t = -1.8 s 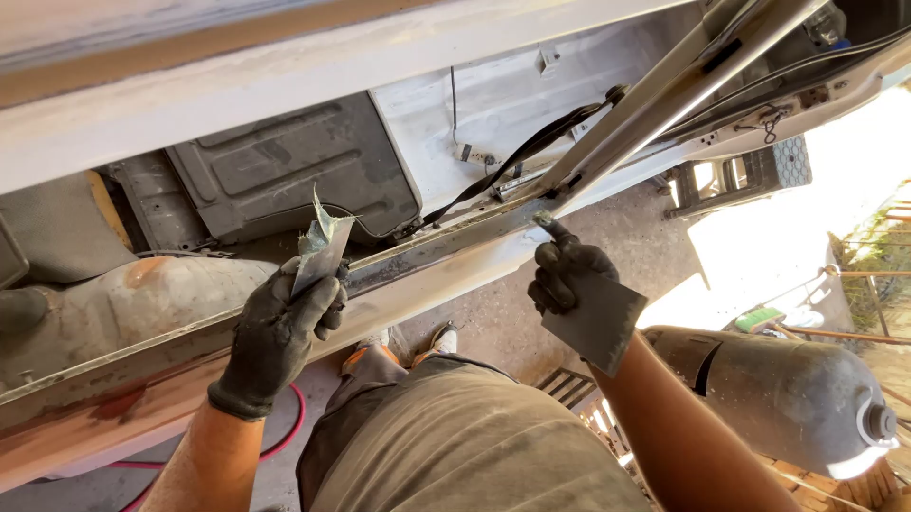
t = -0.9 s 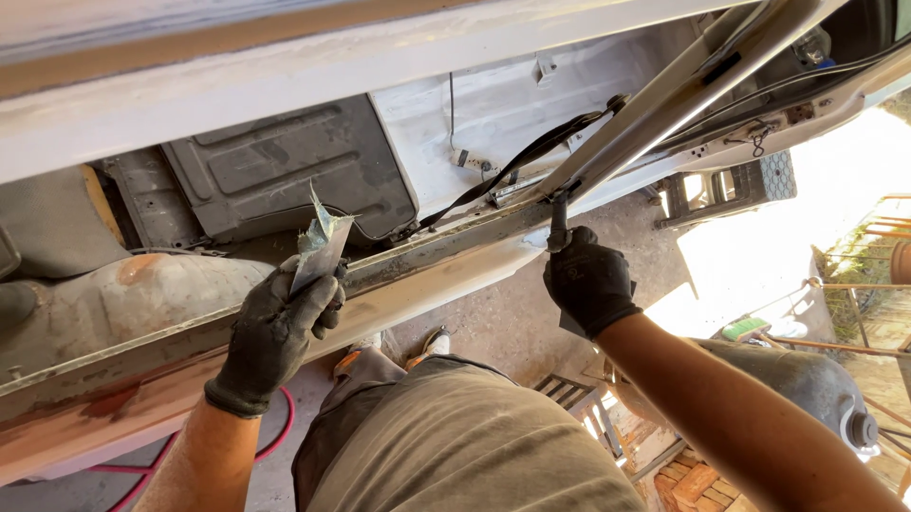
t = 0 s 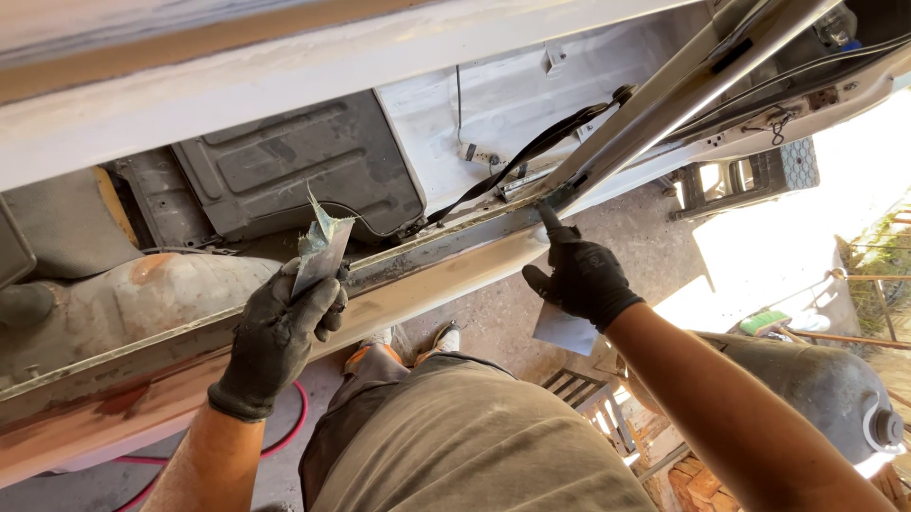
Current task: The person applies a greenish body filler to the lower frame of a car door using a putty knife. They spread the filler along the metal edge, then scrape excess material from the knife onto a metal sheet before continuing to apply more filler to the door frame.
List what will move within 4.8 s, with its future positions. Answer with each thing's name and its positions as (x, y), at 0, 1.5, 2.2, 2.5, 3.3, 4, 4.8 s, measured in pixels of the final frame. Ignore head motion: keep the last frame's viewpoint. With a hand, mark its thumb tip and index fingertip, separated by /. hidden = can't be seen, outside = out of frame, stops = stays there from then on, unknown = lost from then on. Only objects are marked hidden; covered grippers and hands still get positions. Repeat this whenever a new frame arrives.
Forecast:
wide rectangular metal sheet spreader: (568, 326) (588, 314) hidden hidden (574, 323) (572, 318) (564, 303)
right hand: (526, 275)/(545, 208) (575, 249)/(579, 241) (576, 241)/(580, 237) (555, 227)/(561, 231) (540, 270)/(562, 248) (559, 251)/(569, 243) (536, 250)/(550, 233)

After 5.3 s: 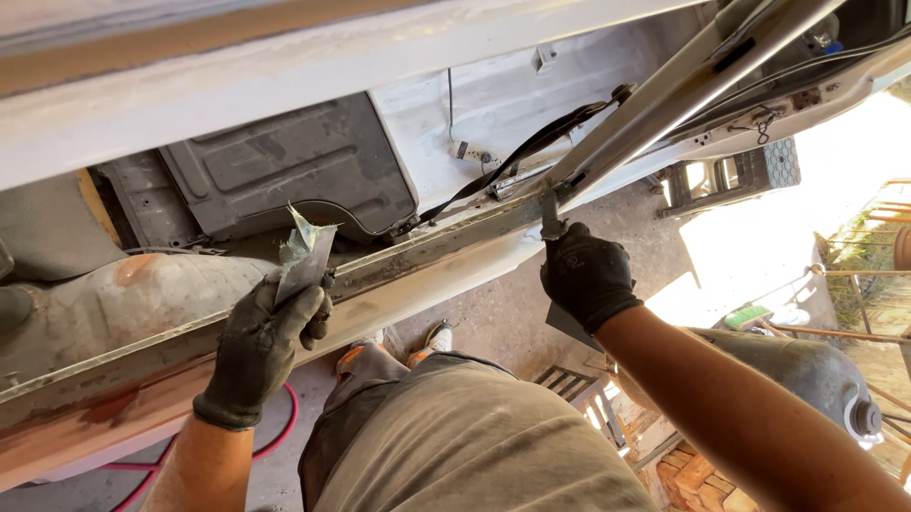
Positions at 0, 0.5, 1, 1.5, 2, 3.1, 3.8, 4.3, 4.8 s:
wide rectangular metal sheet spreader: (574, 323) (570, 329) (555, 327) (546, 332) (550, 331) (560, 320) (566, 320) (559, 324) (556, 320)
right hand: (546, 263)/(566, 258) (539, 269)/(558, 253) (518, 267)/(529, 231) (505, 277)/(521, 223) (519, 278)/(536, 230) (543, 267)/(558, 238) (531, 271)/(547, 236) (525, 266)/(545, 229) (537, 266)/(559, 230)

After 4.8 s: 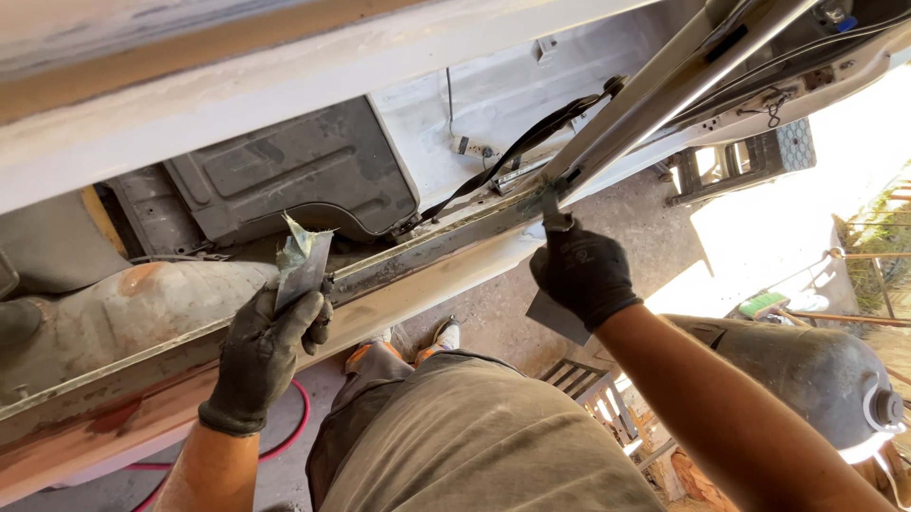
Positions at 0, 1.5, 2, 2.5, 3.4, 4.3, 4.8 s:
narrow metal putty knife with green filler: (302, 269) (308, 267) (309, 268) (304, 268) (384, 257) (445, 245) (401, 242)
wide rectangular metal sheet spreader: (559, 316) (559, 334) (572, 328) (578, 313) (559, 378) (579, 367) (682, 353)
left hand: (322, 291)/(326, 308) (326, 290)/(332, 306) (322, 300)/(328, 306) (318, 299)/(321, 306) (397, 284)/(397, 269) (448, 277)/(446, 272) (411, 261)/(407, 257)
right hand: (538, 262)/(559, 224) (522, 282)/(535, 253) (542, 271)/(559, 256) (551, 256)/(564, 229) (490, 306)/(490, 269) (497, 279)/(492, 243) (609, 283)/(570, 215)

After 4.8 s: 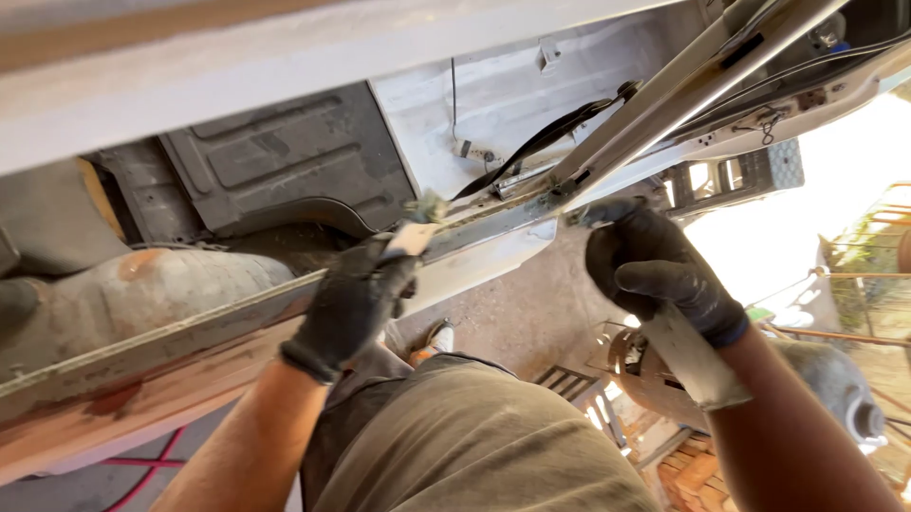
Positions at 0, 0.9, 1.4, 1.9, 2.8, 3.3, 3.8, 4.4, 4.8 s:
narrow metal putty knife with green filler: (410, 239) (345, 284) (350, 282) (352, 281) (356, 281) (357, 277) (354, 281) stops
wide rectangular metal sheet spreader: (689, 353) (577, 324) (578, 325) (573, 324) (554, 321) (565, 316) (575, 326) (577, 326) (570, 322)
left hand: (420, 258)/(415, 255) (348, 306)/(350, 307) (352, 309)/(354, 310) (353, 310)/(357, 311) (356, 316)/(362, 320) (359, 318)/(365, 324) (348, 330)/(359, 313) (356, 318)/(353, 322) (356, 310)/(352, 335)
right hand: (618, 282)/(582, 216) (549, 258)/(557, 225) (542, 261)/(560, 235) (533, 258)/(555, 230) (520, 257)/(545, 232) (531, 248)/(552, 225) (536, 264)/(548, 234) (540, 250)/(561, 242) (539, 248)/(555, 244)

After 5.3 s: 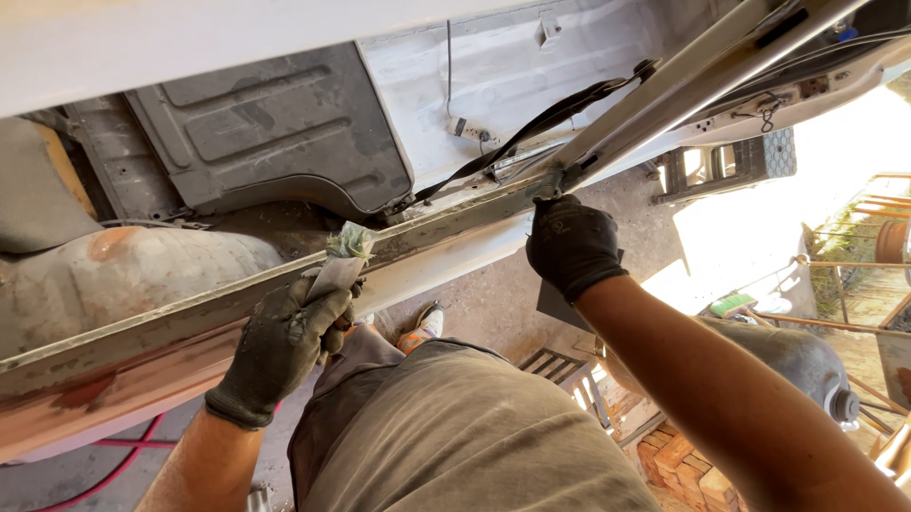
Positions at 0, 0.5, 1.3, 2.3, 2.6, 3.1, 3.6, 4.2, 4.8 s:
wide rectangular metal sheet spreader: (562, 303) (559, 317) (567, 331) (553, 346) (574, 334) (584, 317) (579, 312) (577, 320) (566, 323)
left hand: (341, 301)/(344, 318) (329, 321)/(350, 304) (345, 301)/(343, 310) (347, 291)/(345, 317) (340, 293)/(340, 316) stops
right hand: (532, 217)/(549, 218) (521, 226)/(541, 224) (533, 259)/(547, 237) (507, 274)/(515, 220) (534, 266)/(545, 217) (553, 249)/(566, 218) (545, 248)/(565, 224) (543, 244)/(556, 227) (536, 248)/(553, 221)

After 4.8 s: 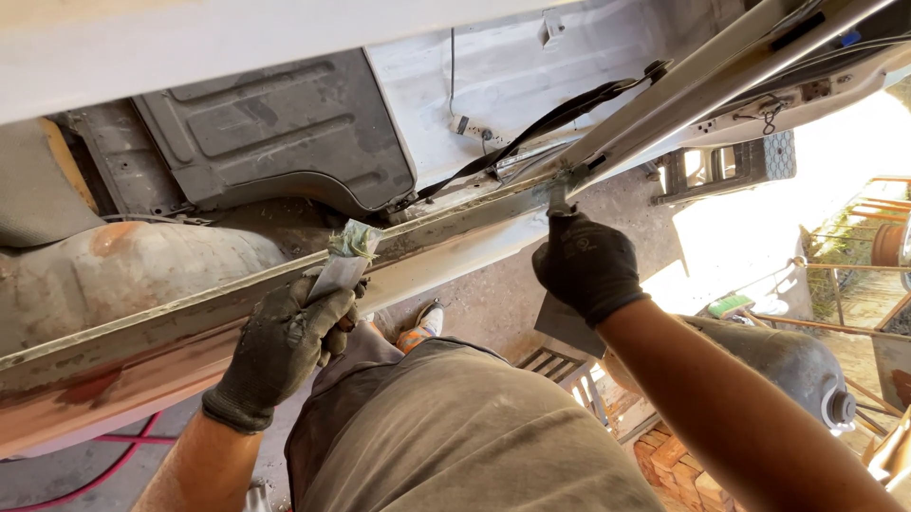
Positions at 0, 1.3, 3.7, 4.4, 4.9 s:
wide rectangular metal sheet spreader: (569, 324) (584, 318) (547, 320) (559, 318) (554, 308)
right hand: (541, 249)/(557, 222) (561, 256)/(574, 235) (521, 256)/(531, 187) (536, 248)/(530, 186) (533, 233)/(536, 170)

